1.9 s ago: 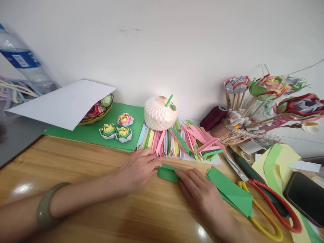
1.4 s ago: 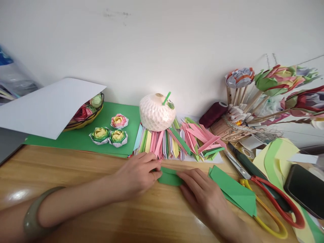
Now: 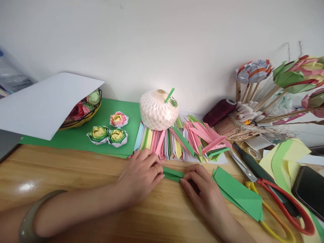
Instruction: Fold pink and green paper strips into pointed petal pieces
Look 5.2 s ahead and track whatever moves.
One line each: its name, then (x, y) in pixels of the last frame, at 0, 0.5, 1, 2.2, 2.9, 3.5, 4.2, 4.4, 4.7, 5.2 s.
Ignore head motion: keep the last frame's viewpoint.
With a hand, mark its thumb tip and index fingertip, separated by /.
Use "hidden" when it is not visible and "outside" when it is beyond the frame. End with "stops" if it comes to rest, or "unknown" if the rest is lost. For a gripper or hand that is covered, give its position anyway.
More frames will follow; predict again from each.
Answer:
narrow folded green paper strip: (172, 175) (172, 177) (171, 177) (171, 178) (171, 180) (170, 179) (169, 192) (172, 190) (173, 183) (172, 187)
left hand: (162, 171)/(159, 175) (159, 173)/(157, 178) (158, 175)/(156, 179) (161, 181)/(167, 179) (165, 178)/(162, 182) (162, 174)/(162, 176) (174, 187)/(169, 190) (174, 185)/(169, 189) (166, 177)/(164, 184) (170, 182)/(167, 189)
right hand: (184, 178)/(184, 185) (183, 178)/(184, 185) (184, 179)/(185, 186) (182, 188)/(175, 182) (181, 182)/(178, 184) (179, 179)/(178, 181) (179, 190)/(174, 197) (179, 189)/(176, 195) (187, 185)/(181, 191) (180, 189)/(174, 190)

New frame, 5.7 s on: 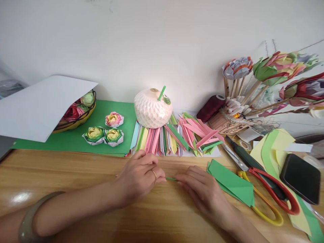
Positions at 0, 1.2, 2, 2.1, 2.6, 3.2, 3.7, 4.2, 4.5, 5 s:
narrow folded green paper strip: (171, 179) (217, 125) (205, 127) (205, 127) (205, 127) (205, 127) (205, 127) hidden hidden hidden
green paper rectangle: (231, 183) (231, 183) (226, 182) (226, 181) (228, 186) (222, 188) (239, 166) (200, 194) (166, 186) (164, 179)
green paper rectangle: hidden hidden hidden hidden hidden (211, 185) (215, 173) stops
green paper rectangle: hidden hidden hidden hidden hidden (211, 181) (219, 156) (218, 138) stops
folded pink paper petal: hidden hidden (148, 166) (149, 167) (151, 171) (183, 138) hidden hidden hidden hidden
left hand: (167, 173)/(162, 178) (158, 167)/(164, 171) (142, 161)/(145, 164) (144, 162)/(147, 165) (145, 167)/(144, 171) (164, 138)/(163, 147) (187, 131)/(184, 134) (194, 196)/(193, 195) (158, 190)/(160, 189) (145, 180)/(145, 187)
right hand: (183, 182)/(174, 180) (219, 147)/(223, 135) (235, 178)/(230, 175) (233, 177)/(231, 175) (239, 185)/(235, 184) (221, 177)/(223, 180) (250, 160)/(233, 153) (206, 205)/(192, 199) (181, 193)/(177, 197) (180, 187)/(176, 187)

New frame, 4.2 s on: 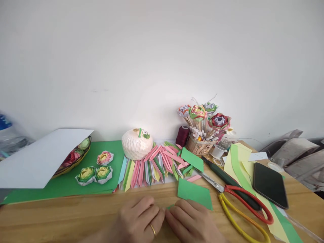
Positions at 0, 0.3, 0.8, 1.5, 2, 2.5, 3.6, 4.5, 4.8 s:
green paper rectangle: (169, 209) (148, 212) (149, 208) (151, 209) (151, 208) (152, 207) (153, 204) (153, 203) (157, 203)
left hand: (162, 208)/(164, 211) (138, 215)/(143, 218) (130, 213)/(131, 222) (135, 204)/(134, 214) (135, 203)/(135, 211) (135, 200)/(134, 209) (145, 205)/(139, 206) (152, 220)/(158, 214) (150, 219)/(158, 209)
right hand: (174, 217)/(168, 218) (161, 217)/(159, 223) (162, 213)/(159, 215) (163, 203)/(163, 206) (162, 201)/(163, 200) (163, 200)/(163, 199) outside/(150, 212) (159, 231)/(161, 210) (160, 230)/(161, 210)

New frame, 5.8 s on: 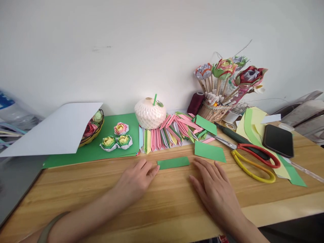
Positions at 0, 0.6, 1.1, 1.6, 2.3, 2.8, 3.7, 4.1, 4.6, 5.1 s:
green paper rectangle: (173, 163) (163, 168) (172, 169) (170, 166) (171, 167) (170, 167) (173, 173) (181, 181) (179, 185) (179, 186)
left hand: (149, 172)/(158, 166) (158, 171)/(167, 160) (163, 173)/(169, 172) (166, 179)/(163, 183) (163, 184)/(162, 190) (163, 185)/(166, 185) (165, 177)/(164, 177) (163, 176)/(167, 174) (165, 171)/(165, 172) (162, 171)/(168, 172)
right hand: (191, 176)/(191, 162) (181, 178)/(173, 178) (177, 181)/(172, 182) (176, 181)/(172, 181) (173, 179)/(177, 182) (173, 175)/(176, 180) (176, 182)/(166, 180) (176, 163)/(173, 163) (177, 168)/(170, 167) (176, 170)/(169, 169)

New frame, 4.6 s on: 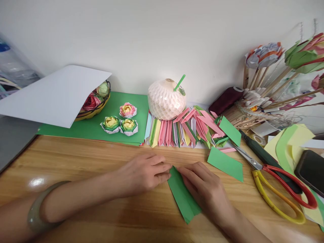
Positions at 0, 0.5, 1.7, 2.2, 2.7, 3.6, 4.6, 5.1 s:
green paper rectangle: (183, 195) (182, 196) (180, 173) (179, 171) (179, 169) (176, 180) (178, 192) (178, 192)
left hand: (170, 176)/(169, 174) (167, 175)/(172, 175) (173, 192)/(168, 193) (170, 193)/(166, 195) (169, 195)/(174, 188) (169, 180)/(166, 181) (169, 176)/(167, 176) (166, 175)/(172, 173)
right hand: (185, 175)/(176, 171) (183, 177)/(174, 173) (185, 190)/(179, 190) (184, 184)/(183, 191) (183, 183)/(183, 189) (173, 198)/(166, 191) (183, 180)/(175, 175) (183, 178)/(175, 174)

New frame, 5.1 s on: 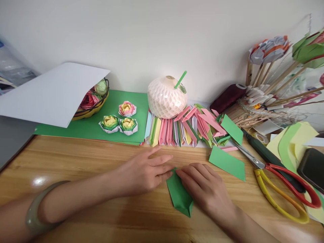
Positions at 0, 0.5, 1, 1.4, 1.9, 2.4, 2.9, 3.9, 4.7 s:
green paper rectangle: (180, 193) (180, 194) (180, 184) (177, 168) (177, 165) (177, 162) stops
left hand: (167, 175)/(173, 173) (167, 176)/(174, 173) (166, 174)/(169, 169) (166, 170)/(161, 173) (166, 168)/(163, 170) (165, 161)/(164, 168) (167, 160)/(165, 167) (164, 163)/(163, 167) (173, 164)/(169, 164)
right hand: (184, 179)/(177, 174) (184, 177)/(176, 172) (206, 179)/(196, 183) (196, 178)/(188, 172) (190, 175)/(188, 175) (191, 167)/(190, 174) (191, 167)/(190, 173) (188, 165)/(189, 170) (191, 171)/(180, 168)

